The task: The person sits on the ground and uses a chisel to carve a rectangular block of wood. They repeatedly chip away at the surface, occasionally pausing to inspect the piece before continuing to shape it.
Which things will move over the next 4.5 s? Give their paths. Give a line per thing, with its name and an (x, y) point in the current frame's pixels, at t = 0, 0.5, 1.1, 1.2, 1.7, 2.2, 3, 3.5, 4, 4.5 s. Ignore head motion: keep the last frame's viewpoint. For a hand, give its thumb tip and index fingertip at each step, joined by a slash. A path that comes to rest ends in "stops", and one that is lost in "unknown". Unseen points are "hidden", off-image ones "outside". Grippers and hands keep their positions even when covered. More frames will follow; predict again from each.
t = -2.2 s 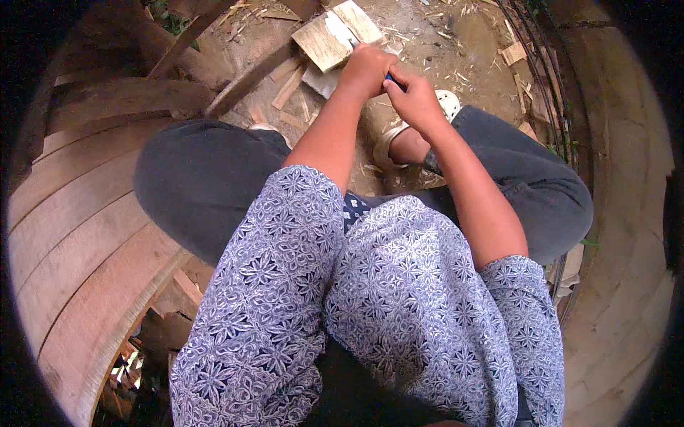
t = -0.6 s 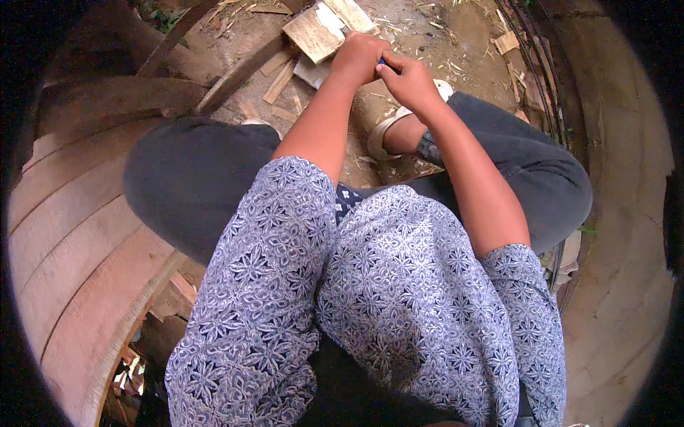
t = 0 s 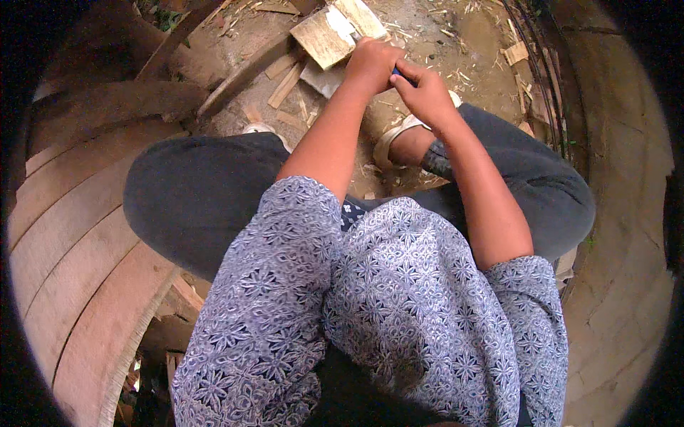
blue-handled chisel: (382, 61) (385, 61) (386, 59) (387, 64) (395, 67) (369, 46) (392, 64) (374, 45) (396, 65) (373, 38)
left hand: (397, 69)/(397, 61) (398, 75)/(398, 67) (398, 73)/(409, 59) (398, 78)/(410, 62) (407, 83)/(411, 72) (387, 54)/(387, 48) (413, 72)/(412, 67) (395, 57)/(394, 52) (414, 73)/(412, 67) (392, 49)/(390, 43)
right hand: (393, 77)/(395, 64) (397, 83)/(399, 69) (398, 75)/(392, 69) (400, 77)/(389, 72) (405, 86)/(402, 84) (379, 61)/(377, 56) (404, 79)/(401, 74) (386, 63)/(385, 59) (404, 82)/(401, 74) (379, 55)/(380, 52)

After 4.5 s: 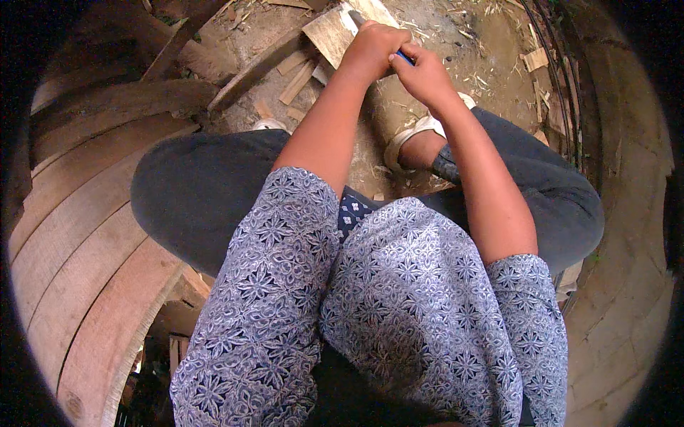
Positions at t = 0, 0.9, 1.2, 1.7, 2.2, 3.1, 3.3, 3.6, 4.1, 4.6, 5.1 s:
blue-handled chisel: (385, 39) (398, 58) (403, 65) (390, 51) (396, 69) (401, 71) (398, 66) (390, 61) (398, 69) (382, 54) (396, 70)
left hand: (404, 52)/(402, 46) (414, 67)/(414, 60) (418, 73)/(416, 67) (410, 60)/(407, 54) (417, 80)/(411, 75) (419, 84)/(417, 78) (417, 79)/(414, 73) (412, 68)/(409, 61) (417, 78)/(415, 72) (405, 63)/(400, 56) (415, 78)/(413, 72)
right hand: (391, 58)/(391, 54) (403, 73)/(403, 69) (406, 81)/(405, 74) (397, 68)/(398, 63) (410, 85)/(407, 87) (413, 89)/(408, 88) (409, 85)/(406, 83) (399, 76)/(398, 75) (408, 83)/(405, 81) (392, 67)/(392, 66) (403, 85)/(402, 83)

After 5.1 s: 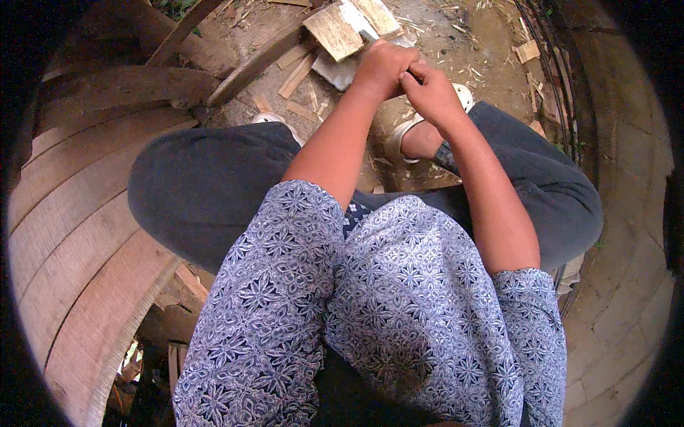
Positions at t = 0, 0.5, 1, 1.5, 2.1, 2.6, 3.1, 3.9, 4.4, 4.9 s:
blue-handled chisel: (395, 61) (384, 46) (412, 71) (411, 68) (415, 66) (410, 72) (408, 73) (409, 71) stops
left hand: (414, 68)/(411, 62) (406, 56)/(402, 52) (431, 80)/(429, 76) (430, 77)/(428, 76) (431, 81)/(431, 75) (429, 83)/(426, 78) (423, 84)/(421, 79) (425, 85)/(423, 81) (430, 81)/(427, 75) (422, 73)/(420, 69)
right hand: (402, 74)/(401, 73) (394, 60)/(394, 60) (422, 87)/(418, 82) (421, 87)/(418, 84) (424, 87)/(421, 83) (419, 90)/(415, 85) (418, 91)/(414, 89) (419, 92)/(416, 90) (422, 86)/(419, 81) (414, 80)/(413, 77)

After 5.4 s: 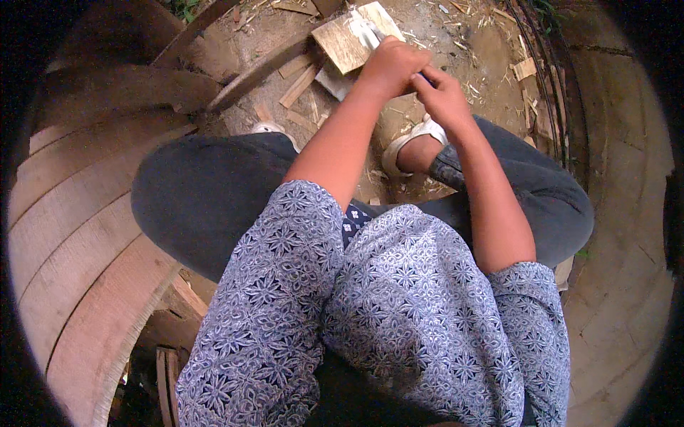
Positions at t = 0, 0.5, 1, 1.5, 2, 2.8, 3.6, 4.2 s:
blue-handled chisel: (406, 61) (413, 85) (409, 84) (405, 80) (405, 86) (403, 75) (408, 86) (397, 85)
left hand: (419, 71)/(418, 66) (428, 98)/(428, 93) (427, 96)/(426, 88) (415, 89)/(417, 83) (421, 97)/(419, 91) (419, 83)/(418, 78) (424, 96)/(423, 90) (411, 92)/(409, 86)
right hand: (410, 77)/(407, 75) (422, 106)/(418, 100) (418, 102)/(416, 99) (408, 96)/(404, 91) (410, 103)/(409, 99) (411, 89)/(409, 85) (416, 105)/(414, 99) (401, 99)/(401, 92)

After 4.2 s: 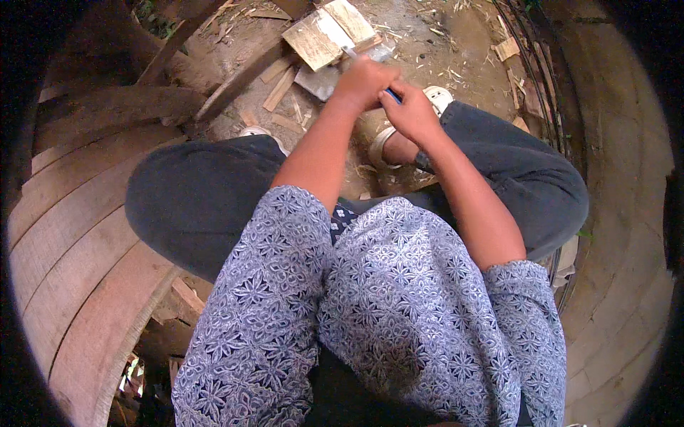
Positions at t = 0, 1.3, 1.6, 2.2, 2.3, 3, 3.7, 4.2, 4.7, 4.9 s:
blue-handled chisel: (375, 78) (379, 73) (366, 61) (381, 73) (378, 76) (359, 51) (361, 48) (366, 52) (355, 39) (372, 35)
left hand: (390, 83)/(387, 77) (397, 82)/(395, 75) (384, 73)/(382, 67) (399, 84)/(397, 79) (397, 84)/(393, 79) (372, 59)/(372, 54) (379, 58)/(377, 54) (383, 62)/(383, 55) (371, 49)/(373, 42) (378, 51)/(364, 16)
right hand: (379, 90)/(379, 84) (385, 89)/(385, 84) (369, 75)/(369, 68) (389, 88)/(390, 88) (386, 90)/(386, 89) (364, 65)/(365, 62) (368, 66)/(368, 64) (375, 69)/(375, 68) (363, 52)/(362, 47) (380, 46)/(375, 41)

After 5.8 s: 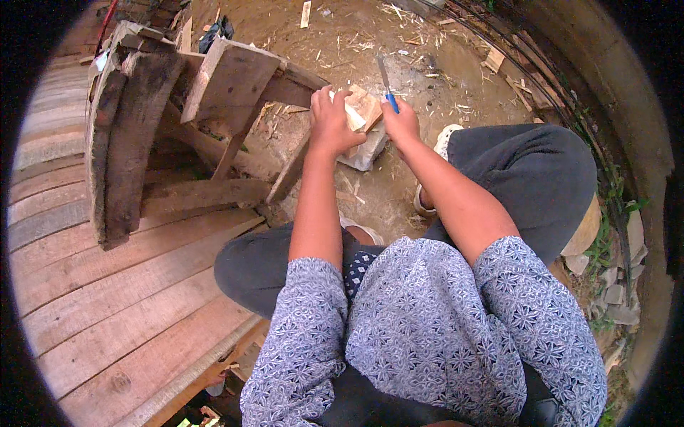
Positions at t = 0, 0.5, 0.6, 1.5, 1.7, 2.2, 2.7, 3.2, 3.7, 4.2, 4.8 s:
blue-handled chisel: (388, 91) (400, 89) (405, 84) outside outside outside outside outside outside outside outside
rectangular wooden block of nailed boards: (344, 110) (342, 110) (343, 107) (310, 43) (303, 44) (292, 48) (290, 50) (281, 55) (261, 65) (264, 66) (267, 72)
left hand: (358, 133)/(345, 89) (360, 126)/(341, 88) (360, 116)/(330, 79) (237, 72)/(201, 60) (223, 79)/(196, 59) (203, 93)/(192, 63) (200, 96)/(188, 65) (216, 132)/(152, 79) (212, 194)/(123, 103) (190, 184)/(130, 99) (198, 301)/(106, 130)
right hand: (382, 102)/(384, 109) (391, 96)/(394, 105) (397, 92)/(397, 102) outside (447, 3)/outside outside outside (446, 35)/outside (463, 88)/outside (462, 62)/outside (500, 29)/outside

